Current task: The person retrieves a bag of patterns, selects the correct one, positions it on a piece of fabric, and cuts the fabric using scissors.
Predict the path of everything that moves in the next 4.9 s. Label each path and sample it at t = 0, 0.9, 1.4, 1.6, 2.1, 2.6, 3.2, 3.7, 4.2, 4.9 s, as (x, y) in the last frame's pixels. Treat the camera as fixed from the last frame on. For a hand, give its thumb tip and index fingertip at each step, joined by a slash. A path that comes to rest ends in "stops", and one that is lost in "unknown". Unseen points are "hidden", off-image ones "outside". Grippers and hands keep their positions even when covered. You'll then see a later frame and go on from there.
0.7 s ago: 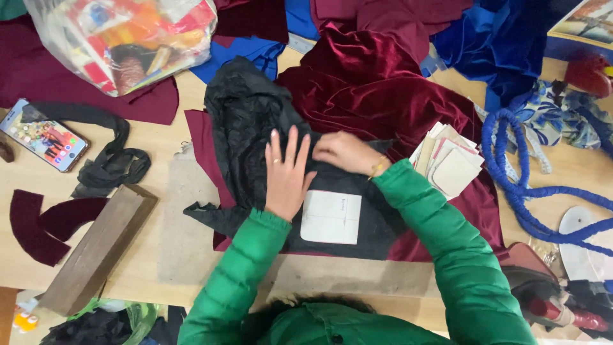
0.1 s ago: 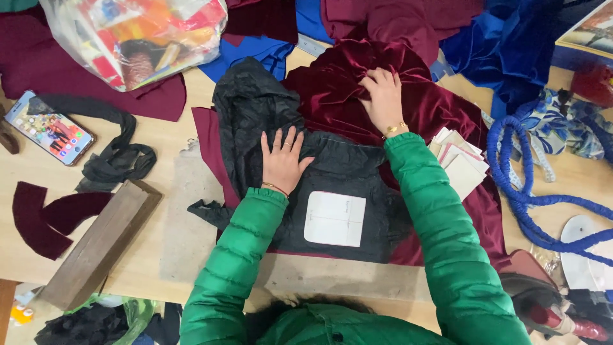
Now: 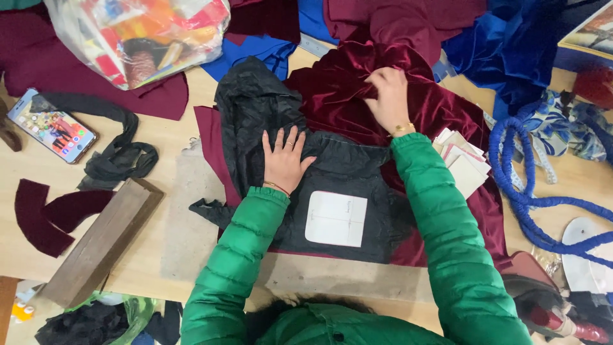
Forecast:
burgundy velvet fabric: (369, 101) (370, 104) (362, 113) (361, 113) (360, 115) (360, 115) (364, 114) (367, 115) (376, 121) (357, 149)
large tailor's scissors: hidden hidden hidden hidden hidden hidden (411, 84) (512, 50) (450, 259) (396, 330)
left hand: (316, 157)/(303, 133) (314, 159)/(303, 133) (313, 160)/(303, 133) (313, 161)/(303, 133) (313, 161)/(303, 134) (312, 162)/(303, 134) (313, 162)/(303, 134) (314, 160)/(304, 133) (351, 161)/(350, 158) (330, 209)/(338, 195)
right hand: (366, 99)/(366, 83) (377, 66)/(387, 60) (390, 79)/(386, 74) (392, 108)/(393, 95) (397, 113)/(397, 93) (386, 121)/(385, 103) (411, 103)/(421, 89) (513, 40)/(533, 30) (466, 224)/(445, 215) outside/(377, 304)

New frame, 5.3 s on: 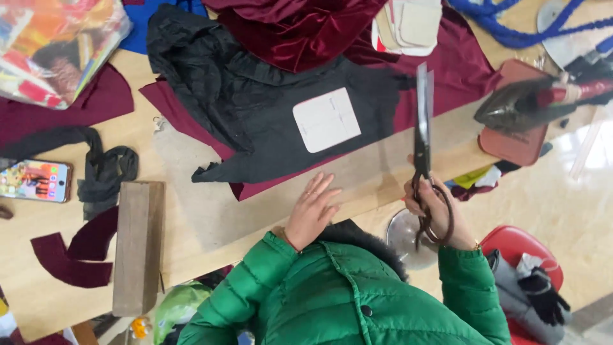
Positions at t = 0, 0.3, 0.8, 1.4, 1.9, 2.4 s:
large tailor's scissors: (423, 163) (412, 198) (420, 193) (404, 180) (411, 184) (408, 191)
left hand: (338, 207)/(342, 189) (355, 193)/(351, 169) (356, 159)/(359, 149) (364, 151)/(366, 139) (342, 148)/(344, 147) (336, 155)/(341, 158)
right hand: (426, 178)/(413, 185) (432, 201)/(403, 219) (440, 198)/(408, 216) (413, 185)/(390, 177) (427, 191)/(398, 186) (424, 205)/(400, 190)

